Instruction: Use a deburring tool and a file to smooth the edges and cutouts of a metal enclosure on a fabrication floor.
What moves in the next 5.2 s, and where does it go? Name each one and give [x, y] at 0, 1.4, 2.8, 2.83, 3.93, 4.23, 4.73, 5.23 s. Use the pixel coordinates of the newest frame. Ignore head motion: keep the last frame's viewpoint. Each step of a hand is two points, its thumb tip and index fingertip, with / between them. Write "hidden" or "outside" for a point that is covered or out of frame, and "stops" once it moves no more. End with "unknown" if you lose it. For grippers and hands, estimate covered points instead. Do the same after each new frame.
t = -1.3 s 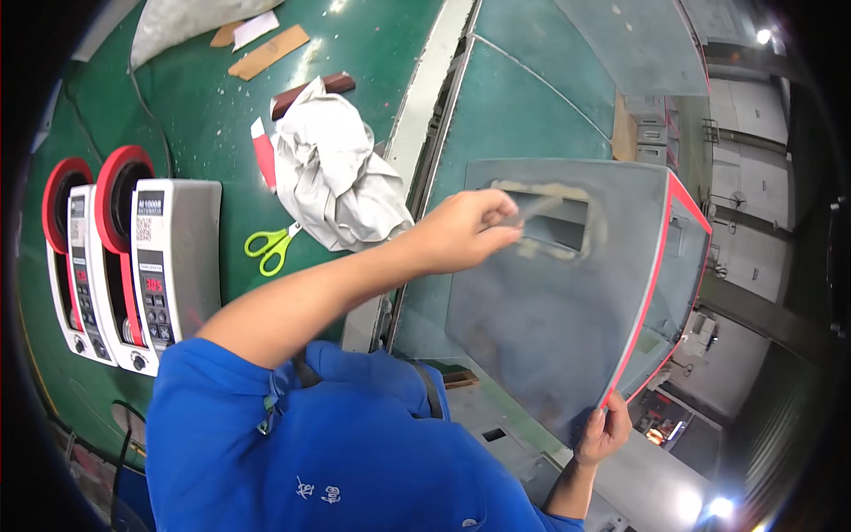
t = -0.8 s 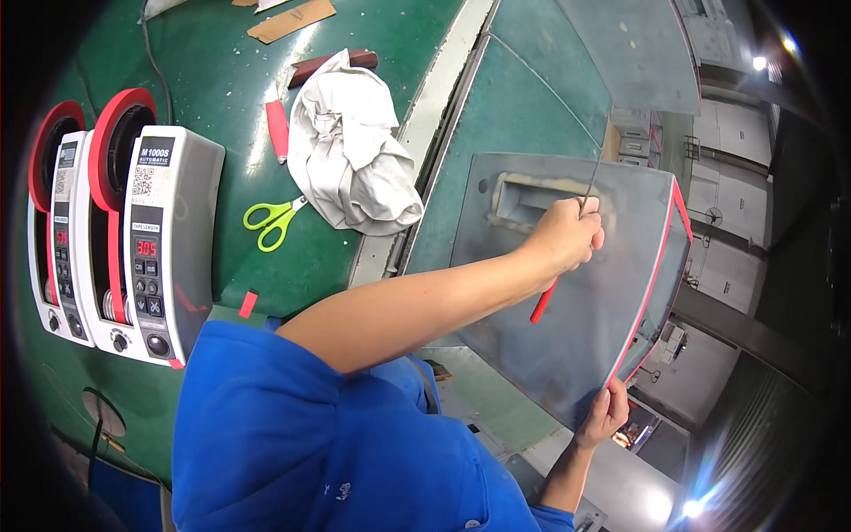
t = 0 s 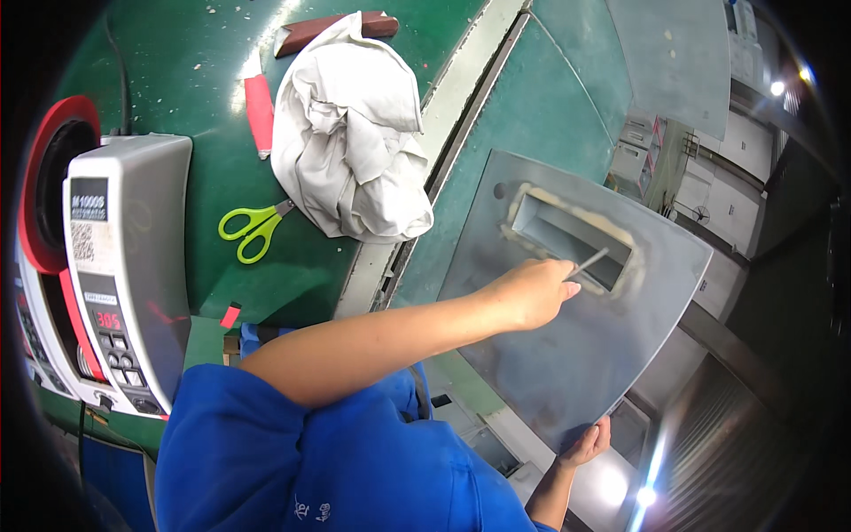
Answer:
metal file with red handle: [565, 277] [555, 320] [529, 337] [533, 328] [542, 291] [545, 301] [534, 318] [538, 295]
left hand: [580, 287]/[571, 254] [609, 271]/[593, 286] [597, 286]/[580, 303] [598, 284]/[581, 302] [605, 266]/[591, 290] [603, 282]/[585, 302] [596, 287]/[580, 308] [620, 266]/[604, 289]

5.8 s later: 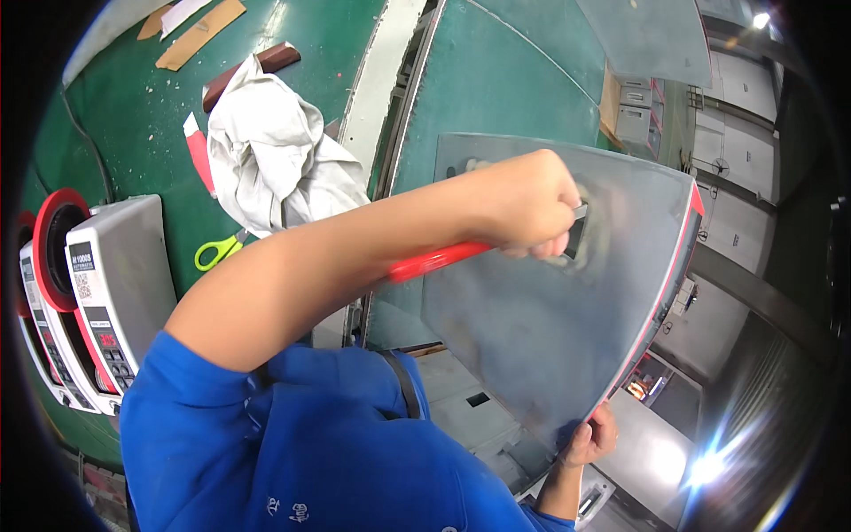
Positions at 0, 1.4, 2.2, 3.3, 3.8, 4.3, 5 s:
metal file with red handle: [479, 247] [528, 294] [518, 308] [525, 288] [533, 250] [449, 216] [378, 218]
left hand: [572, 221]/[550, 249] [576, 220]/[583, 214] [562, 254]/[570, 242] [567, 252]/[576, 239] [545, 242]/[551, 223] [458, 213]/[462, 196] [427, 217]/[438, 210]
right hand: [581, 425]/[586, 407] [588, 418]/[588, 402] [589, 415]/[591, 400] [595, 411]/[596, 395] [595, 413]/[594, 398] [593, 418]/[592, 400] [587, 428]/[587, 407]

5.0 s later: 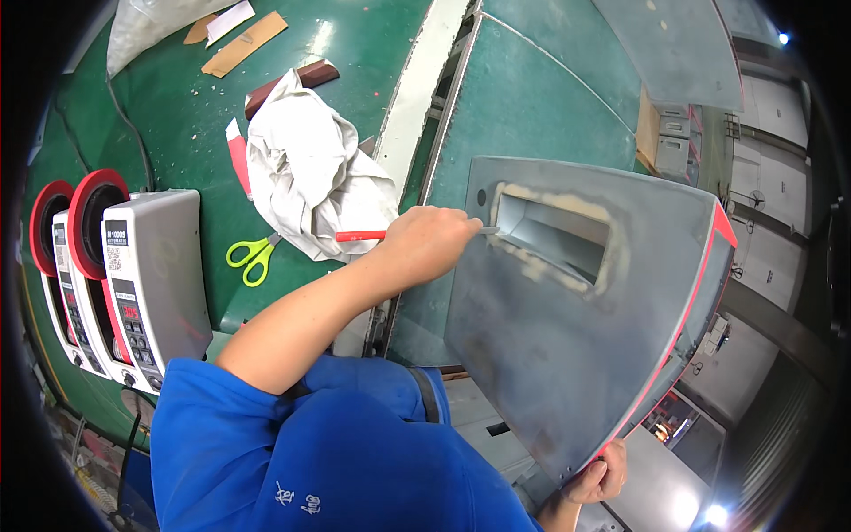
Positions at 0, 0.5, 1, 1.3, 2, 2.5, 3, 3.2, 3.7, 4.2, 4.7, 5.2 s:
metal file with red handle: [406, 234] [408, 246] [395, 238] [399, 229] [414, 246] [406, 231] [363, 213] [402, 224] [382, 237] [378, 249] [434, 330] [487, 456]
left hand: [454, 236]/[466, 230] [467, 247]/[473, 237] [455, 242]/[469, 231] [461, 244]/[467, 238] [463, 238]/[462, 234] [466, 236]/[461, 233] [429, 222]/[434, 217] [458, 240]/[463, 235] [437, 238]/[443, 228] [427, 245]/[428, 238] [452, 334]/[455, 334] [489, 458]/[499, 456]
right hand: [597, 462]/[600, 440] [596, 466]/[597, 444] [594, 466]/[596, 446] [594, 466]/[594, 449] [596, 462]/[597, 442] [596, 464]/[597, 444] [594, 461]/[594, 445] [597, 461]/[596, 446] [597, 459]/[594, 448] [594, 466]/[594, 446] [612, 471]/[622, 451] [470, 467]/[506, 445]

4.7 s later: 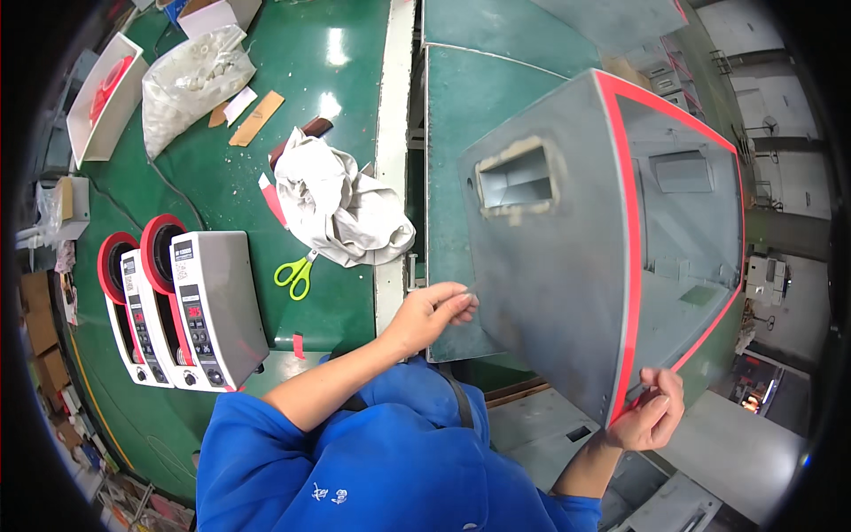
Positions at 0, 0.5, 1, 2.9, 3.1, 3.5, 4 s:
metal file with red handle: [452, 301] [534, 424] [597, 407] [660, 242] [660, 228] [654, 205] [659, 210]
left hand: [466, 299]/[473, 303] [536, 426]/[547, 422] [567, 391]/[568, 371] [741, 197]/[746, 178] stops
right hand: [661, 399]/[665, 374] [522, 443]/[554, 411] [596, 408]/[596, 396] [664, 245]/[655, 242] [662, 228]/[656, 223] [657, 204]/[650, 202] [661, 209]/[655, 211]

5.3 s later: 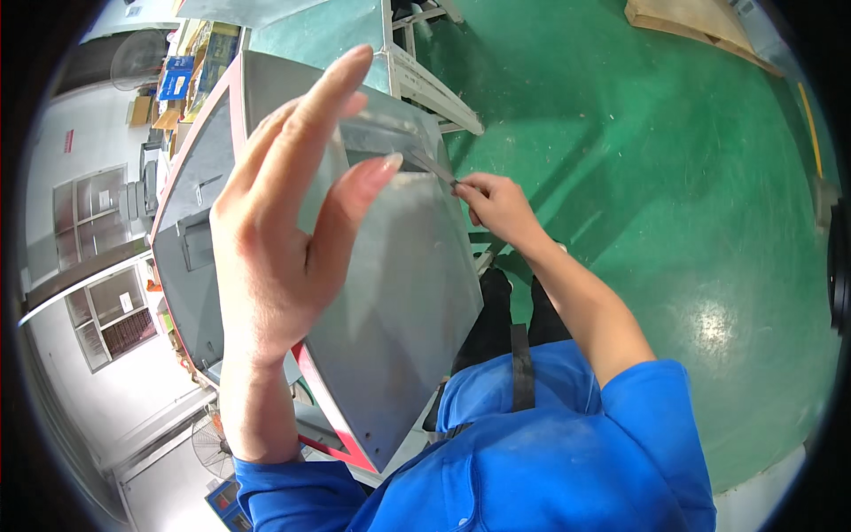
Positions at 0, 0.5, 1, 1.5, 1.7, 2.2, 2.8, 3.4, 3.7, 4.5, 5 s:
metal file with red handle: [463, 189] [461, 178] [469, 172] [476, 153] [456, 142] [464, 123] [442, 128] [518, 155] [485, 172] [454, 208] [453, 207]
left hand: [400, 162]/[362, 53] [401, 160]/[361, 45] [401, 160]/[372, 43] [405, 161]/[357, 42] [403, 157]/[353, 40] [409, 163]/[355, 44] [395, 162]/[352, 49] [398, 166]/[382, 53] [391, 163]/[378, 58] [383, 170]/[382, 69] [392, 168]/[384, 70]
right hand: [462, 188]/[457, 195] [460, 184]/[457, 189] [464, 170]/[463, 180] [465, 148]/[472, 156] [459, 144]/[469, 152] [459, 124]/[472, 128] [443, 126]/[465, 126] [516, 156]/[518, 169] [483, 172]/[482, 185] [444, 189]/[442, 202] [443, 188]/[441, 201]

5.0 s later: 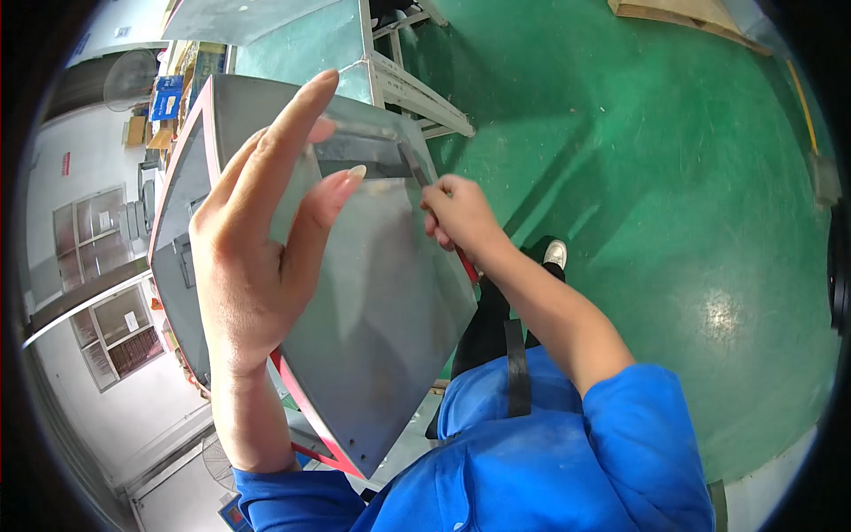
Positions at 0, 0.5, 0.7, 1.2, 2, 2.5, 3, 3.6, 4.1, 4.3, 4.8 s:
metal file with red handle: [437, 210] [437, 217] [437, 222] [434, 220] [435, 214] [441, 209] [455, 158] [476, 199] [494, 177] [475, 201] [464, 171]
left hand: [350, 176]/[332, 82] [340, 176]/[332, 79] [335, 175]/[332, 78] [343, 179]/[335, 82] [342, 181]/[340, 87] [343, 183]/[344, 90] [339, 180]/[339, 89] [340, 179]/[342, 90] [340, 179]/[335, 86] [343, 179]/[339, 88] [333, 165]/[264, 54]
right hand: [425, 192]/[425, 205] [422, 196]/[424, 207] [424, 198]/[426, 210] [423, 199]/[423, 208] [422, 194]/[423, 200] [423, 189]/[427, 198] [452, 161]/[458, 169] [463, 178]/[458, 191] [472, 152]/[465, 164] [461, 180]/[457, 193] [464, 167]/[465, 171]

